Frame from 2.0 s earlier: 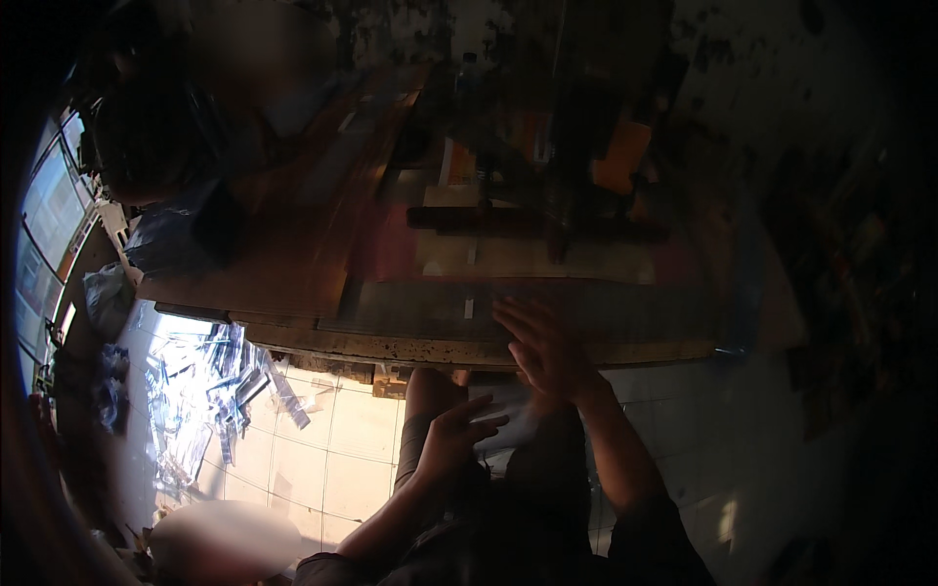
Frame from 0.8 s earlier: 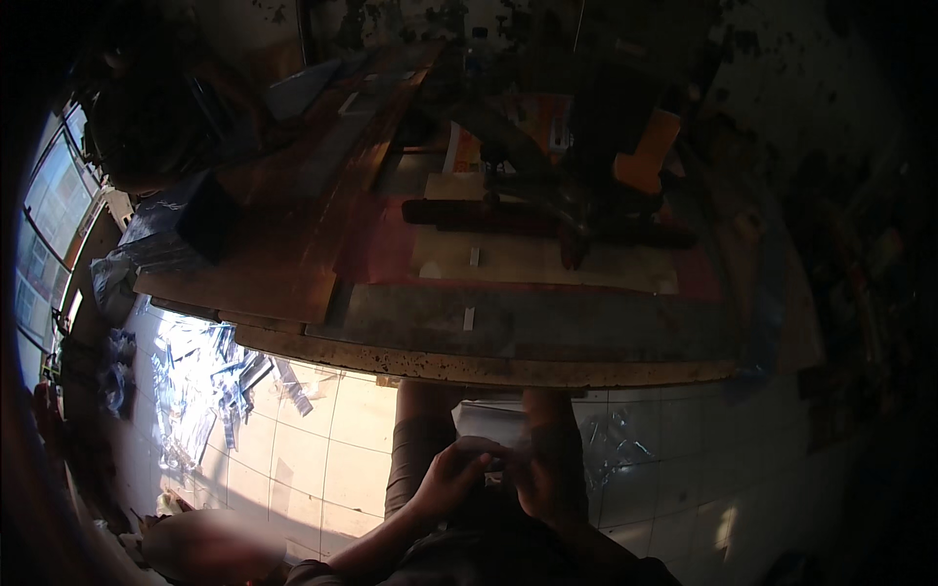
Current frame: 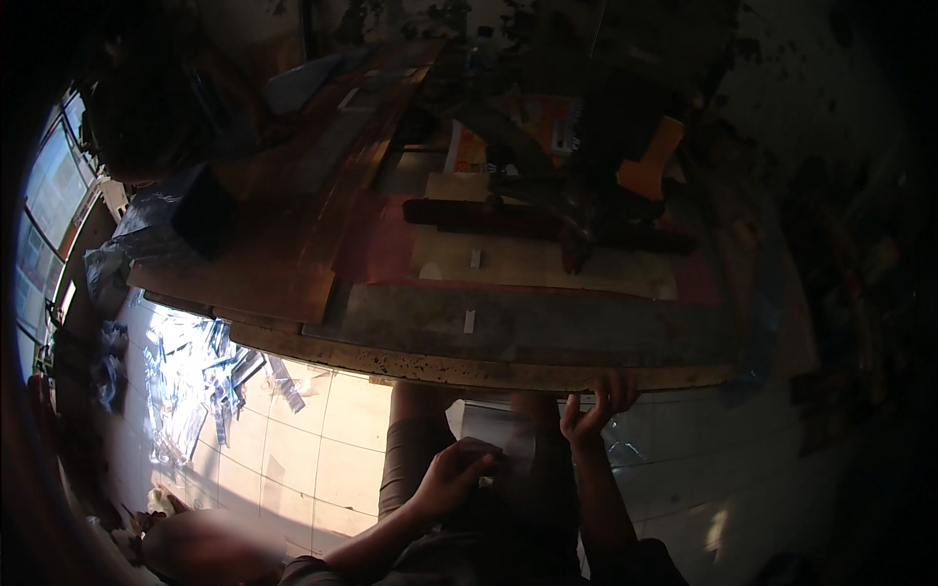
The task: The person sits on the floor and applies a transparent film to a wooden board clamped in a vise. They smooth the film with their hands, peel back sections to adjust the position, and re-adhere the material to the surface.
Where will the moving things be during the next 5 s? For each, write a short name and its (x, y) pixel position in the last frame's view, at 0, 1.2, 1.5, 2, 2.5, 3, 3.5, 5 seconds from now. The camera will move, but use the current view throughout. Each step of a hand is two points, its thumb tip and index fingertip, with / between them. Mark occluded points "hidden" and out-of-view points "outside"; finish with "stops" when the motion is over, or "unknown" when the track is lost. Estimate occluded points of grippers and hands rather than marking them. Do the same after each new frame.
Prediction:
transparent plastic film: (495, 431) (502, 451) (503, 452) (504, 451) (502, 450) (503, 445) (501, 445) (495, 441)
right hand: (570, 397)/(599, 378) (523, 265)/(532, 233) (519, 232)/(525, 207) (521, 253)/(522, 233) (529, 292)/(528, 270) (526, 286)/(526, 259) (525, 289)/(526, 258) (521, 302)/(524, 266)

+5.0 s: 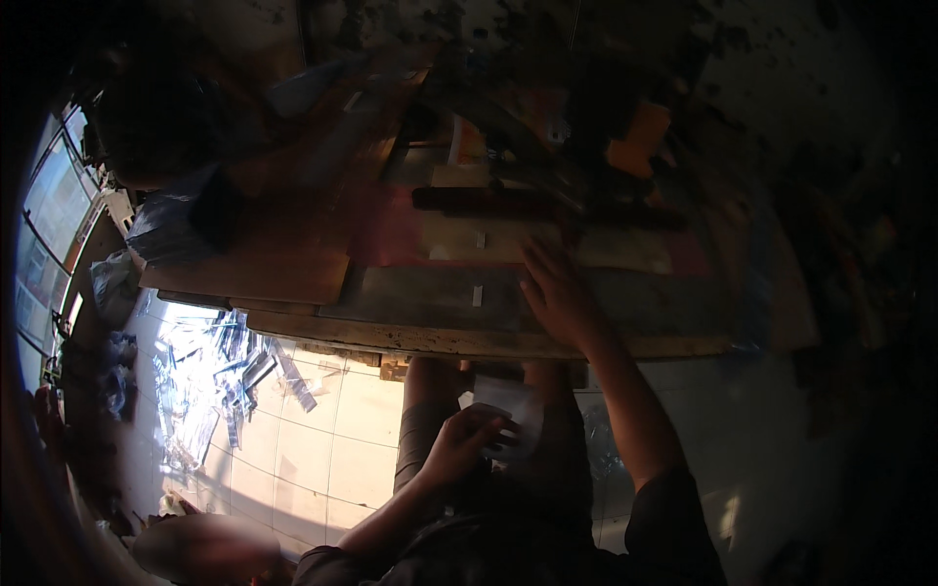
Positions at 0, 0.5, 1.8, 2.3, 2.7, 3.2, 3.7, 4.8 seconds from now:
transparent plastic film: (506, 415) (505, 417) (503, 417) (503, 417) (507, 415) (519, 426) (512, 424) (537, 435)
left hand: (501, 421)/(507, 419) (498, 424)/(505, 422) (494, 423)/(500, 420) (494, 423)/(500, 420) (497, 422)/(502, 420) (492, 423)/(500, 417) (496, 423)/(506, 421) (522, 443)/(525, 445)
right hand: (525, 280)/(526, 247) (545, 399)/(566, 364) (519, 406)/(526, 383) (523, 404)/(526, 381) (552, 393)/(551, 379) (563, 349)/(555, 320) (538, 316)/(541, 271) (611, 322)/(614, 277)

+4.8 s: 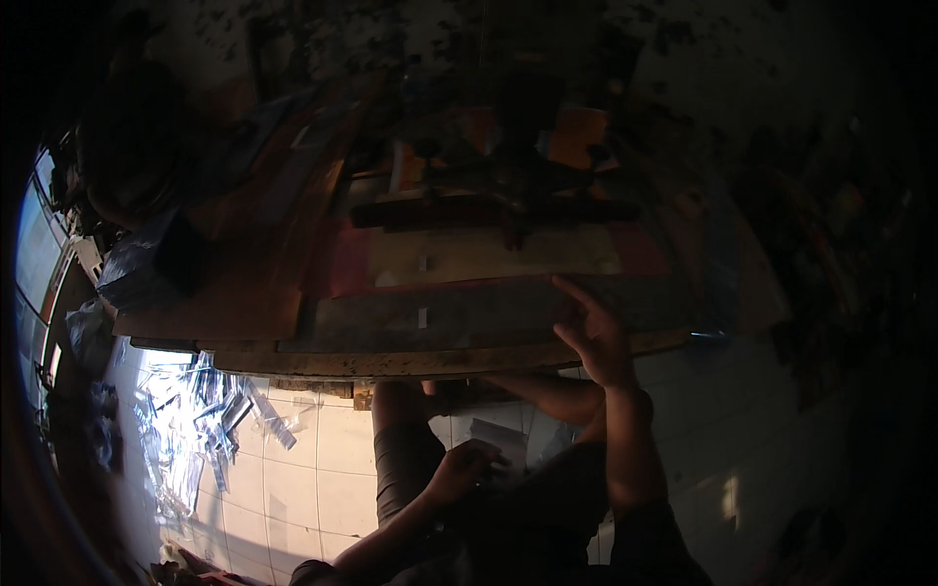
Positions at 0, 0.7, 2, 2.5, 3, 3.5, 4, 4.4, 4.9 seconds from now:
transparent plastic film: (501, 445) (510, 448) (516, 481) (527, 455) stops
left hand: (493, 455)/(496, 456) (491, 440)/(496, 437) (456, 515)/(469, 512) (478, 494)/(485, 491) (481, 492)/(486, 489) (478, 494)/(485, 491) (480, 493)/(486, 491) (481, 491)/(488, 487) (485, 497)/(492, 496)
right hand: (555, 326)/(553, 282) (603, 323)/(562, 282) (648, 401)/(680, 391) (610, 314)/(630, 279) (601, 305)/(613, 283) (603, 306)/(615, 284) (604, 306)/(614, 290) (611, 303)/(613, 292) (614, 339)/(620, 329)

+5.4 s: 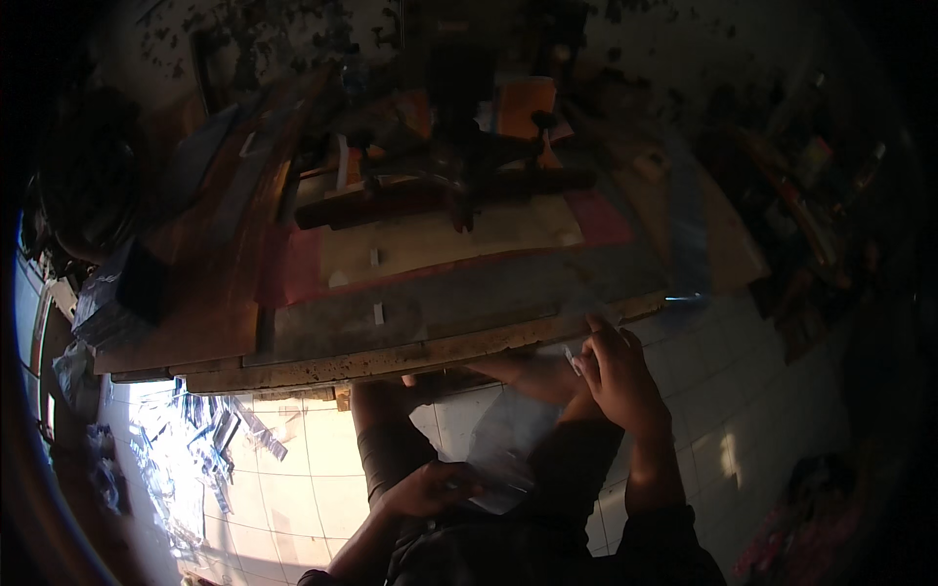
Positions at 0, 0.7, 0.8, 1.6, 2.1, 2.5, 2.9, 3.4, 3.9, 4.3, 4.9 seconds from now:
transparent plastic film: (506, 451) (481, 432) (478, 424) (516, 490) (507, 477) (504, 466) (496, 461) (475, 423) (454, 422) (464, 419) (452, 425)
left hand: (471, 494)/(479, 488) (472, 447)/(476, 447) (473, 442)/(478, 442) (487, 524)/(494, 515) (480, 511)/(482, 497) (476, 517)/(475, 504) (475, 490)/(480, 479) (460, 424)/(468, 419) (446, 409)/(451, 404) (445, 414)/(450, 412) (445, 431)/(450, 424)
right hand: (582, 358)/(590, 351) (493, 419)/(491, 413) (499, 412)/(496, 404) (471, 439)/(476, 452) (472, 428)/(466, 436) (487, 410)/(480, 401) (499, 387)/(501, 383) (529, 437)/(520, 433) (545, 566)/(523, 563) (414, 226)/(397, 208) (423, 287)/(422, 257)

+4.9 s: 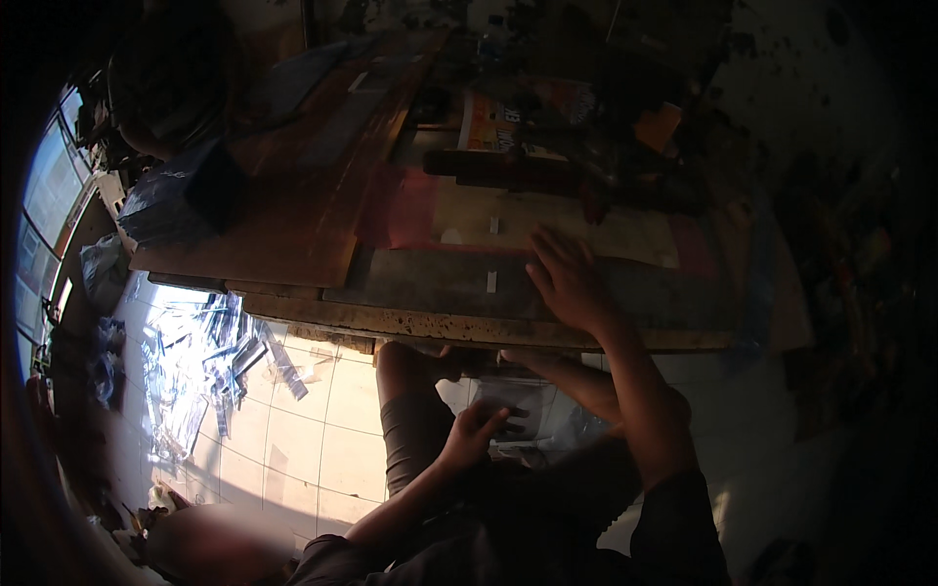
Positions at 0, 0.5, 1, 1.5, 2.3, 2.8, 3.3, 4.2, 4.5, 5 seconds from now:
transparent plastic film: (513, 409) (509, 405) (509, 401) (510, 402) (509, 403) (502, 393) (500, 404) (510, 398) (500, 386) (497, 384)
left hand: (507, 413)/(510, 408) (502, 408)/(507, 407) (504, 407)/(509, 406) (505, 406)/(510, 404) (507, 407)/(512, 405) (501, 408)/(501, 403) (496, 414)/(497, 412) (502, 412)/(508, 408) (490, 382)/(495, 376) (491, 375)/(498, 372)
right hand: (532, 268)/(536, 239) (528, 261)/(534, 231) (526, 260)/(532, 230) (527, 265)/(534, 231) (524, 265)/(534, 230) (522, 261)/(533, 226) (560, 372)/(573, 335) (551, 366)/(572, 355) (549, 366)/(570, 356) (549, 368)/(577, 354)

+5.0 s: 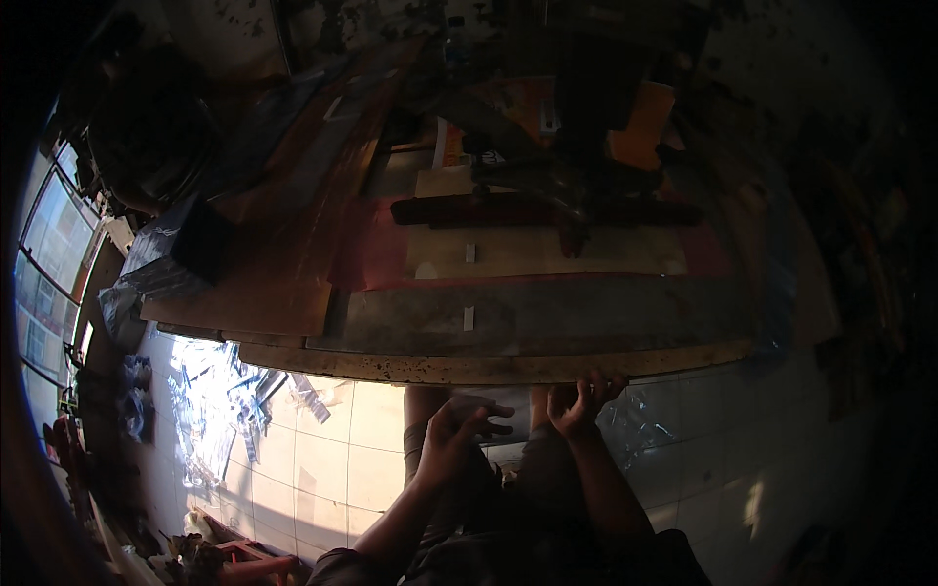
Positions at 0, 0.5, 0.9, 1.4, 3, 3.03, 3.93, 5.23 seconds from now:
transparent plastic film: (490, 418) (491, 419) (494, 421) (498, 435) (511, 437) stops
left hand: (481, 410)/(490, 404) (485, 417)/(492, 412) (488, 430)/(494, 422) (491, 433)/(501, 424) (500, 435)/(508, 428) stops
right hand: (552, 390)/(577, 378) (552, 391)/(580, 378) (561, 387)/(586, 369) (593, 363)/(589, 335) (531, 271)/(529, 250) (531, 275)/(528, 254) (528, 278)/(525, 248) (527, 286)/(524, 261)

